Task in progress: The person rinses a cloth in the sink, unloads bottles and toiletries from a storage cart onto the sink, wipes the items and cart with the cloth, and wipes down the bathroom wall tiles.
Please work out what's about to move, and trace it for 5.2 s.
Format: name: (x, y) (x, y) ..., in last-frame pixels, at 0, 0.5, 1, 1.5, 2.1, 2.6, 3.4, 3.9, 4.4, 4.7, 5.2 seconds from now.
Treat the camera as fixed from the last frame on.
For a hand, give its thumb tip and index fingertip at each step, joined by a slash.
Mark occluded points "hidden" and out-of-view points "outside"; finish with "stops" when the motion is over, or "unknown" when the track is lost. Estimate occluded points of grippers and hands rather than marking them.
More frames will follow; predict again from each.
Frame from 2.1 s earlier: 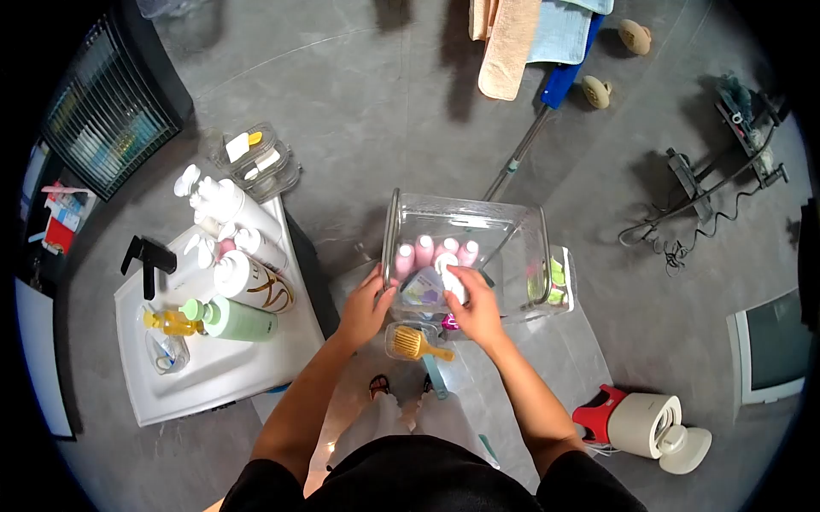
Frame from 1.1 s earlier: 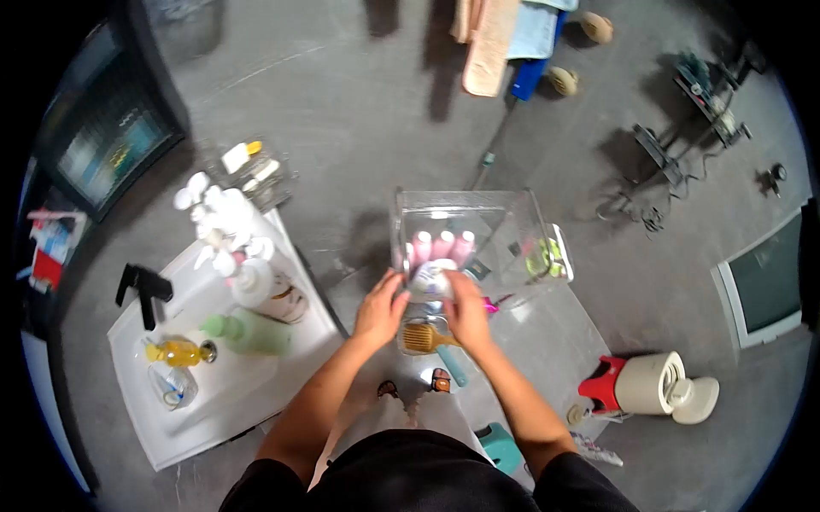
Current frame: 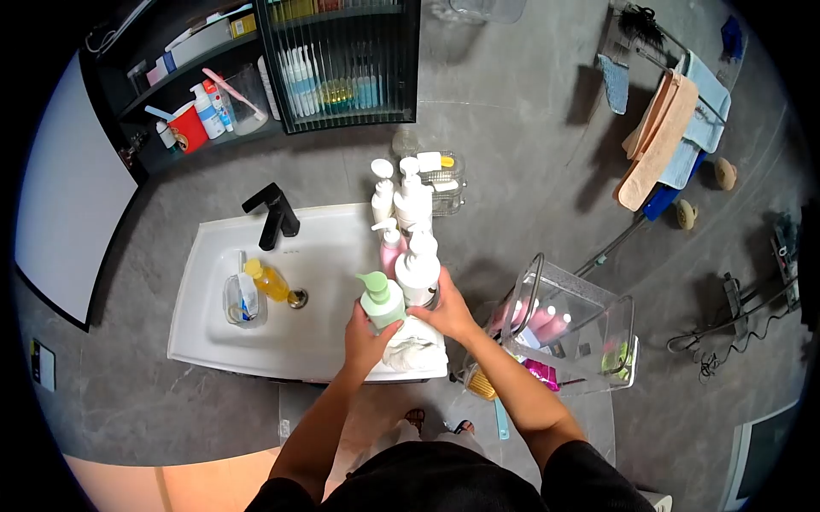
green pump bottle: (382, 302) (410, 298) (592, 286) stops
white pump bottle with brown pattern: (418, 273) (469, 287) (624, 305) (624, 293) stops
pink pump bottle: (391, 250) (391, 250) (391, 250) (391, 250) (391, 250) (393, 253) (593, 300) (598, 316) (592, 319) stops
small white pump bottle: (420, 256) (420, 256) (420, 256) (420, 256) (420, 256) (422, 251) (621, 331) (613, 326) stops
large white pump bottle: (413, 202) (413, 202) (413, 202) (413, 202) (413, 202) (413, 202) (413, 202) (413, 202) (413, 202) (413, 202) (417, 220)
left hand: (399, 322)/(374, 296) (428, 323)/(406, 288) (592, 308)/(581, 274) (589, 302)/(579, 274) (571, 315)/(567, 278) (409, 268)/(379, 242) (597, 317)/(590, 288) (600, 333)/(597, 301) (577, 324)/(579, 295) (414, 262)/(381, 236) (397, 231)/(387, 222)
right hand: (410, 307)/(428, 262) (452, 318)/(477, 275) (603, 320)/(629, 306) (606, 303)/(631, 295) (572, 316)/(583, 304) (414, 268)/(429, 240) (606, 334)/(625, 324) (601, 331)/(623, 325) (585, 318)/(589, 312) (435, 261)/(459, 223) (407, 245)/(432, 216)

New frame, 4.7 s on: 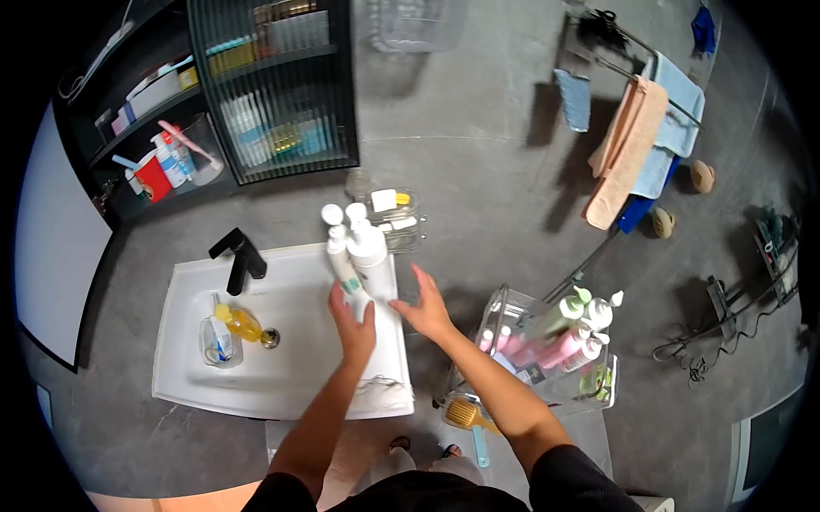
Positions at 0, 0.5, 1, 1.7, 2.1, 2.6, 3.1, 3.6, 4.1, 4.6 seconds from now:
slim white pump bottle with teal label: (342, 262) (342, 257) (519, 302) (544, 356) (568, 355) (565, 368) stops
large white pump bottle: (368, 251) (373, 262) (585, 354) (591, 369) stops
yellow bottle: (240, 323) (240, 323) (240, 323) (240, 323) (240, 323) (240, 323) (240, 323) (237, 320) (243, 323) (290, 327)
clear caddy with toothpaste and toothbrush: (219, 342) (219, 342) (219, 342) (219, 342) (219, 342) (219, 342) (219, 342) (217, 336) (226, 337) (248, 334)
left hand: (371, 305)/(337, 282) (354, 274)/(345, 264) (517, 322)/(512, 313) (539, 369)/(536, 350) (553, 383)/(553, 354) (508, 394)/(509, 357) (248, 367)/(230, 352) (232, 354)/(220, 338) (236, 365)/(233, 362) (253, 370)/(250, 370)
right hand: (391, 304)/(414, 263) (362, 290)/(387, 258) (558, 373)/(591, 348) (573, 383)/(601, 369) (578, 392)/(601, 377) (518, 392)/(527, 392) (272, 364)/(274, 341) (230, 339)/(231, 303) (234, 339)/(238, 312) (275, 346)/(289, 313)

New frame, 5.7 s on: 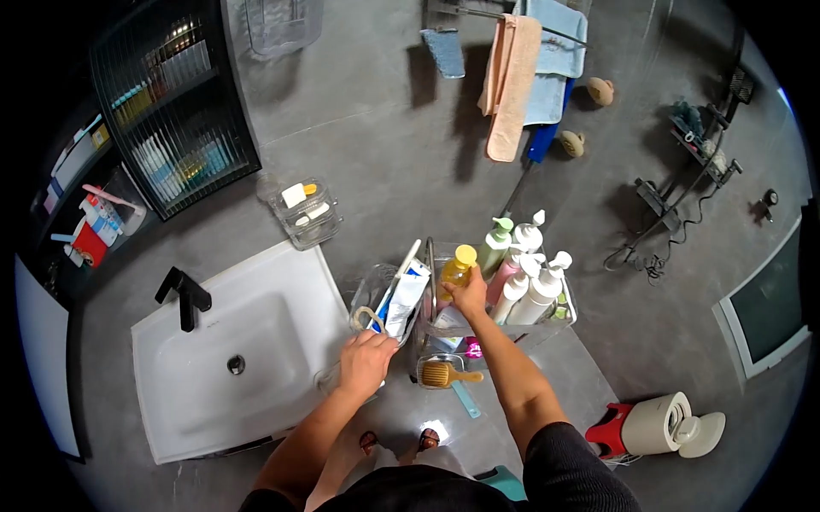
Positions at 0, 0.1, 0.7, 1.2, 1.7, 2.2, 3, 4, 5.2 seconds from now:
clear caddy with toothpaste and toothbrush: (389, 303) (389, 304) (427, 347) (466, 370) (412, 336) (406, 321) (460, 355) (476, 360) (476, 360)
left hand: (395, 351)/(393, 349) (395, 351)/(392, 350) (404, 395)/(409, 390) (433, 395)/(438, 385) (376, 327)/(379, 315) (383, 298)/(388, 295) (436, 367)/(428, 344) (437, 305)/(433, 315) (444, 317)/(439, 329)
right hand: (445, 283)/(467, 259) (445, 284)/(468, 258) (438, 354)/(440, 347) (471, 384)/(472, 379) (411, 375)/(445, 334) (397, 357)/(434, 328) (468, 363)/(471, 361) (529, 332)/(539, 327) (527, 312)/(534, 313)

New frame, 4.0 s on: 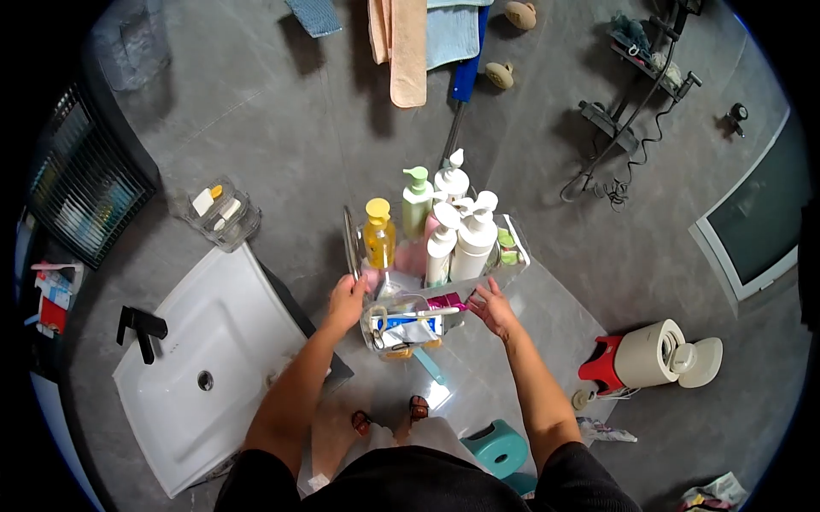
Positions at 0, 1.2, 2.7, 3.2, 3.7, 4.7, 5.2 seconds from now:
white cloth: (279, 379) (279, 379) (279, 379) (400, 395) (379, 420) (503, 349) (548, 270)
left hand: (362, 277)/(363, 289) (367, 291)/(367, 304) (370, 312)/(365, 313) (392, 406)/(378, 393) (386, 434)/(377, 419) (499, 337)/(497, 335) (538, 293)/(521, 275)
right hand: (475, 286)/(489, 278) (469, 264)/(482, 262) (467, 256)/(468, 254) (442, 399)/(426, 383) (399, 417)/(380, 409) (524, 341)/(507, 329) (558, 277)/(554, 252)

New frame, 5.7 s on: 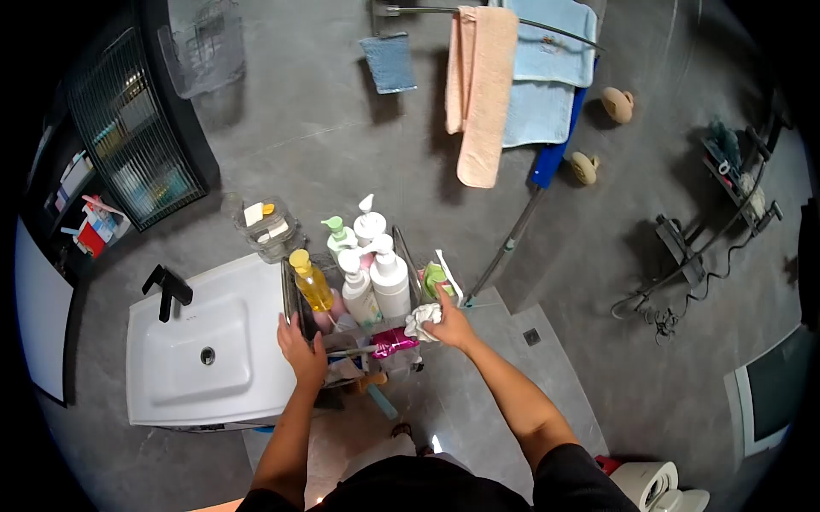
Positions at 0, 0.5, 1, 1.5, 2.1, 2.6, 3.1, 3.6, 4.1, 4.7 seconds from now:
white cloth: (423, 321) (420, 320) (459, 340) (540, 375) (605, 417) (603, 426) (495, 334) (335, 144) (312, 111) (294, 109)
clear storage cart: (352, 302) (353, 303) (393, 319) (493, 334) (583, 369) (599, 377) (594, 360) stops
left hand: (315, 336)/(295, 315) (293, 322)/(294, 319) (327, 330)/(329, 331) (430, 329)/(427, 326) (543, 348)/(540, 346) (558, 359)/(559, 343) (490, 314)/(496, 307) (310, 237)/(309, 226) (276, 214)/(276, 201) (256, 207)/(256, 192)
right hand: (425, 322)/(438, 285) (413, 308)/(421, 294) (457, 328)/(459, 323) (545, 365)/(547, 360) (616, 409)/(618, 405) (622, 421)/(627, 419) (505, 329)/(507, 310) (337, 157)/(330, 130) (291, 123)/(282, 103) (288, 126)/(268, 116)

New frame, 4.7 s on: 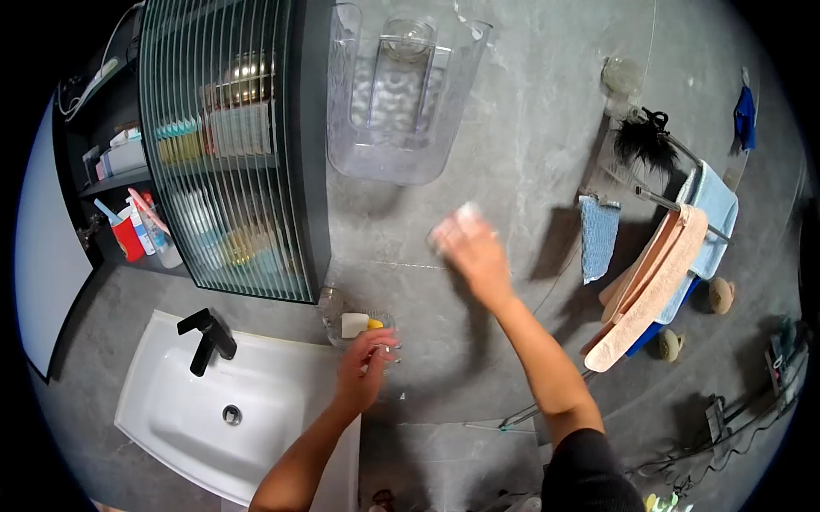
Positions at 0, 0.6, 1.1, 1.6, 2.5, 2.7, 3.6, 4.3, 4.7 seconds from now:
white cloth: (456, 228) (468, 245) (487, 219) (361, 204) (431, 292) (464, 321) (429, 354) (468, 325) (450, 366)
left hand: (384, 350)/(389, 329) (415, 262)/(432, 222) (392, 298)/(398, 262) (349, 319)/(354, 294) (407, 354)/(414, 339) (418, 370)/(426, 356) (413, 403)/(417, 397) (417, 412)/(421, 407) (420, 427)/(419, 415)
right hand: (452, 257)/(434, 234) (467, 264)/(453, 241) (476, 236)/(476, 204) (362, 224)/(344, 199) (447, 308)/(435, 287) (478, 334)/(457, 320) (437, 365)/(417, 355) (474, 339)/(462, 321) (461, 375)/(445, 367)

